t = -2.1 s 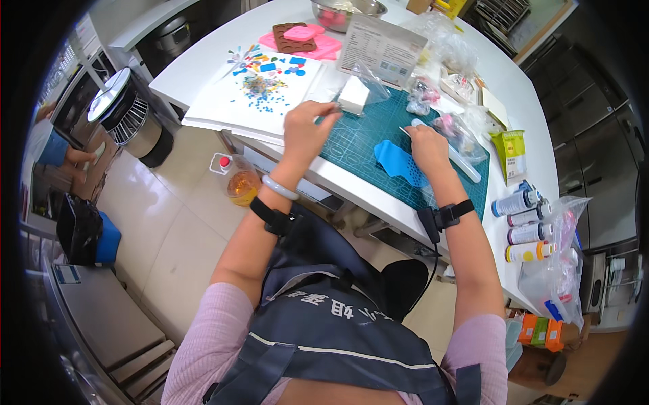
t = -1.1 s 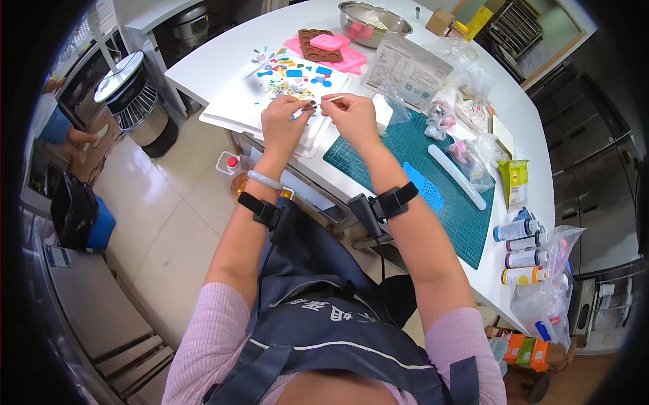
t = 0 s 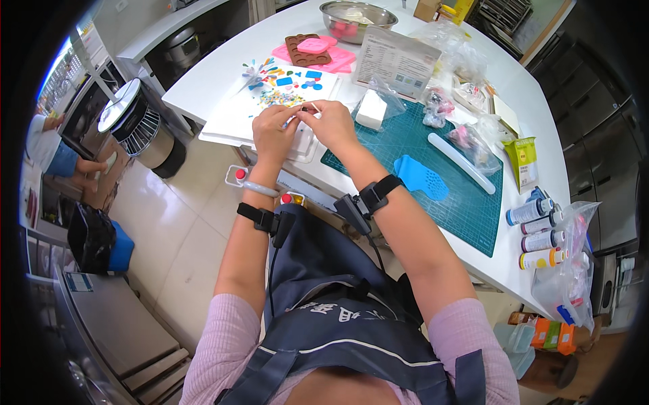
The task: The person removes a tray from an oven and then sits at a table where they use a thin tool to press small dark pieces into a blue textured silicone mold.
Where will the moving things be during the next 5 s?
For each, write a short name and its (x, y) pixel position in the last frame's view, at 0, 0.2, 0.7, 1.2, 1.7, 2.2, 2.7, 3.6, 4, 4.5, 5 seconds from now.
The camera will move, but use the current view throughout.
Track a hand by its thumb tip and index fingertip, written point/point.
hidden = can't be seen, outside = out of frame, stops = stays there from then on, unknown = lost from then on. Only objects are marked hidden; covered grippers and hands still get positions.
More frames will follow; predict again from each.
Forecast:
small metal piping tip: (298, 112) (292, 114) (442, 150) (434, 174) (431, 177) (431, 175) (433, 174) (338, 134) (291, 118) (291, 115) (348, 128)
thin white stick: (314, 106) (314, 108) (460, 154) (438, 177) (435, 179) (434, 177) (436, 173) (376, 124) (338, 98) (313, 112) (364, 143)
left hand: (297, 114)/(298, 103) (291, 114)/(293, 105) (329, 127)/(338, 118) (412, 207)/(417, 193) unknown
right hand: (297, 112)/(305, 105) (299, 111)/(305, 104) (444, 149)/(443, 142) (433, 177)/(431, 169) (430, 180)/(429, 172) (428, 178)/(429, 171) (425, 179)/(432, 174) (328, 126)/(337, 126) (327, 89)/(316, 96) (303, 102)/(299, 98) (345, 135)/(351, 119)

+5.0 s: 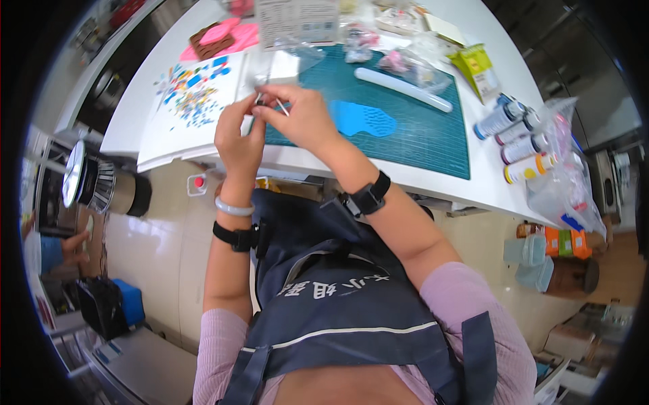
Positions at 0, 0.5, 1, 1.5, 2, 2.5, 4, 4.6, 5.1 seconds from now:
small metal piping tip: (260, 99) hidden hidden hidden hidden hidden (213, 115) (298, 109) hidden
thin white stick: (282, 106) (400, 120) (391, 122) (385, 119) (382, 125) (408, 124) (201, 113) (319, 114) (390, 106)
left hand: (262, 108)/(256, 92) (346, 145)/(345, 130) (344, 147)/(345, 132) (346, 145)/(345, 131) (345, 146)/(345, 132) (345, 143)/(345, 129) (217, 111)/(212, 105) (294, 116)/(294, 100) (351, 149)/(352, 135)
right hand: (257, 108)/(260, 88) (385, 120)/(384, 109) (380, 128)/(377, 117) (379, 130)/(374, 118) (375, 128)/(373, 118) (389, 110)/(397, 106) (222, 73)/(219, 102) (295, 114)/(297, 97) (385, 120)/(384, 107)

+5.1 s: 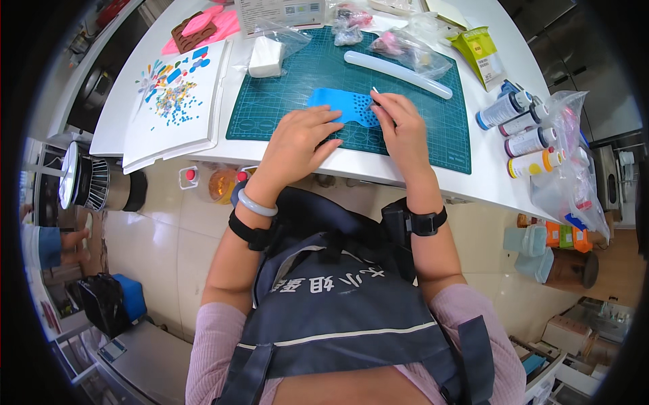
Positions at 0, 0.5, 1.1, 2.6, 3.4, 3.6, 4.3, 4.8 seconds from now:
blue perforated fondant sheet: (345, 106) (345, 106) (345, 106) (344, 105) (342, 129) (337, 125) (328, 122) (338, 117)
small metal piping tip: hidden hidden (360, 106) (399, 103) hidden hidden (394, 103) (394, 103)
thin white stick: (376, 93) (363, 94) (360, 95) (417, 93) (414, 102) stops
right hand: (375, 106)/(373, 92) (362, 111)/(360, 100) (359, 112)/(361, 101) (401, 106)/(404, 94) (392, 114)/(391, 97) (367, 112)/(367, 99) (345, 111)/(346, 98) (365, 105)/(366, 101)

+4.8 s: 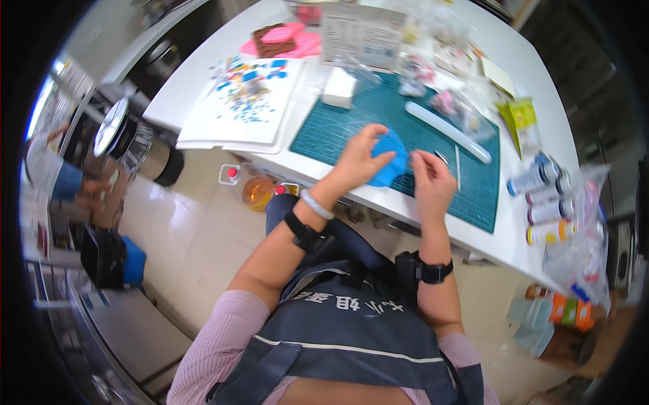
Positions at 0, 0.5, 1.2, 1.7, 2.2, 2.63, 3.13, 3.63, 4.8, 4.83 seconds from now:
blue perforated fondant sheet: (389, 159) (394, 156) (400, 151) (402, 154) (400, 146) (409, 158) (404, 162) stops
small metal piping tip: (441, 157) (441, 157) (441, 157) (441, 157) (449, 155) (443, 147) (422, 150) hidden hidden hidden
left hand: (392, 151)/(386, 129) (401, 137)/(402, 123) (403, 142)/(402, 122) (402, 152)/(403, 136) (395, 171)/(401, 148) (401, 188)/(411, 167) stops
right hand: (415, 154)/(416, 150) (288, 89)/(289, 83) (324, 92)/(327, 85) (439, 164)/(445, 150) (446, 157)/(453, 144) (437, 148)/(439, 137) (419, 152)/(420, 136) (414, 150)/(412, 139) (414, 153)/(414, 147) (413, 153)/(413, 147)

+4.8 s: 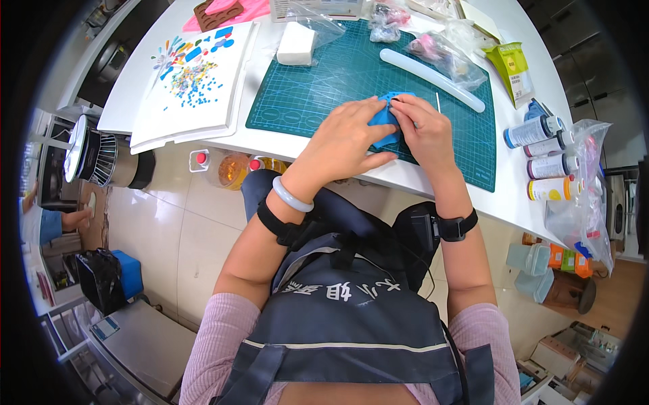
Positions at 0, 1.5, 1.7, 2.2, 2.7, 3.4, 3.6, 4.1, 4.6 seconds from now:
small metal piping tip: hidden hidden (405, 92) (370, 109) (341, 94) (209, 90) (207, 91) (200, 86) (369, 104)
thin white stick: (438, 102) (438, 102) (438, 102) (438, 102) (434, 97) (249, 58) (211, 74) (246, 47) (388, 99)
left hand: (389, 152)/(392, 126) (385, 151)/(392, 125) (384, 146)/(391, 120) (368, 119)/(384, 99) (346, 95)/(347, 79) (213, 88)/(203, 79) (212, 87)/(203, 77) (208, 84)/(199, 72) (367, 120)/(367, 88)
right hand: (397, 107)/(397, 100) (407, 95)/(409, 90) (412, 90)/(413, 86) (377, 117)/(380, 109) (437, 106)/(439, 105) (261, 54)/(258, 45) (214, 72)/(212, 67) (243, 46)/(237, 49) (376, 101)/(380, 85)

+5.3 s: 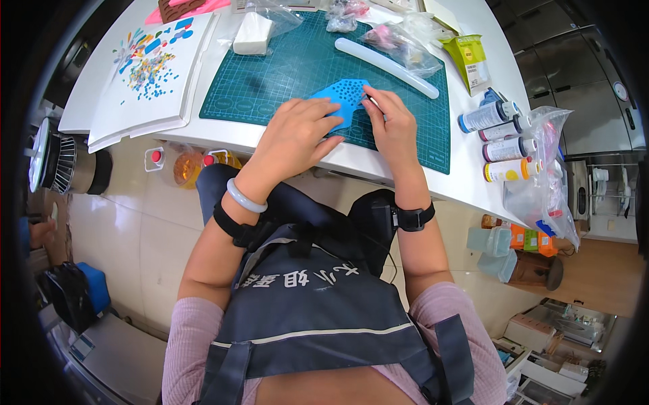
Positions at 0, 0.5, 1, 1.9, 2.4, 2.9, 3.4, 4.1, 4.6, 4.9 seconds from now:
small metal piping tip: (366, 98) (362, 100) (362, 100) (253, 78) (172, 77) (169, 76) (165, 75) (146, 77) (222, 71) (310, 88)
thin white stick: (373, 103) (367, 103) (368, 104) (277, 78) (204, 34) (178, 68) (207, 64) (243, 90) (302, 87) (339, 80)
right hand: (365, 100)/(365, 87) (363, 101)/(361, 88) (360, 102)/(362, 91) (246, 85)/(257, 66) (194, 28)/(193, 42) (171, 62)/(173, 63) (207, 57)/(206, 53) (223, 85)/(219, 80) (276, 90)/(279, 75) (315, 91)/(321, 75)

